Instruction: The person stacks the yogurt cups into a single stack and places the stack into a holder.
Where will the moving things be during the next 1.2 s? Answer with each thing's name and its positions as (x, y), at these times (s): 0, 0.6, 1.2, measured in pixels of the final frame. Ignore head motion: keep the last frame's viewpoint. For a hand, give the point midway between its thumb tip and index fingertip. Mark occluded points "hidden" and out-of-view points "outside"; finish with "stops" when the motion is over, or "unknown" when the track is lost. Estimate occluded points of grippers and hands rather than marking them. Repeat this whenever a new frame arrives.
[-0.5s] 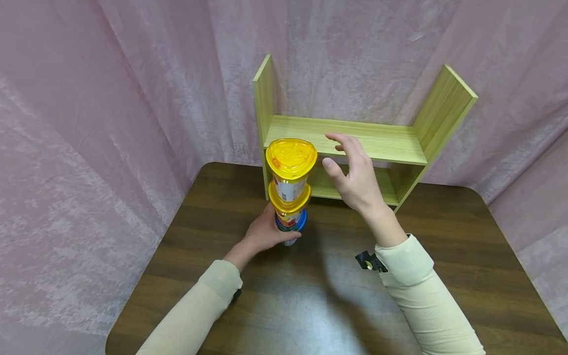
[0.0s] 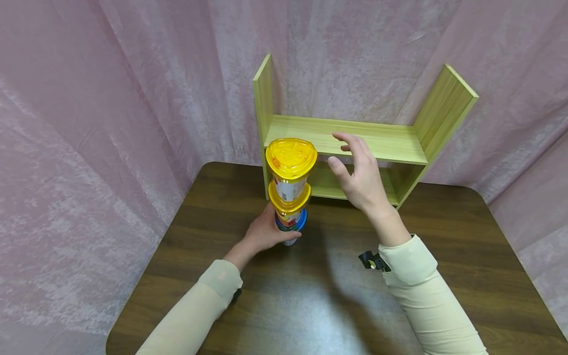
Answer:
right hand: (328, 147) (336, 147) (342, 150)

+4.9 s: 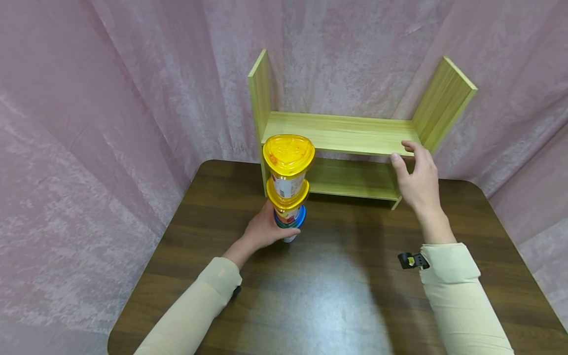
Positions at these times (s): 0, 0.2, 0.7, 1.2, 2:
right hand: (395, 148) (399, 149) (409, 151) (419, 155) (425, 155)

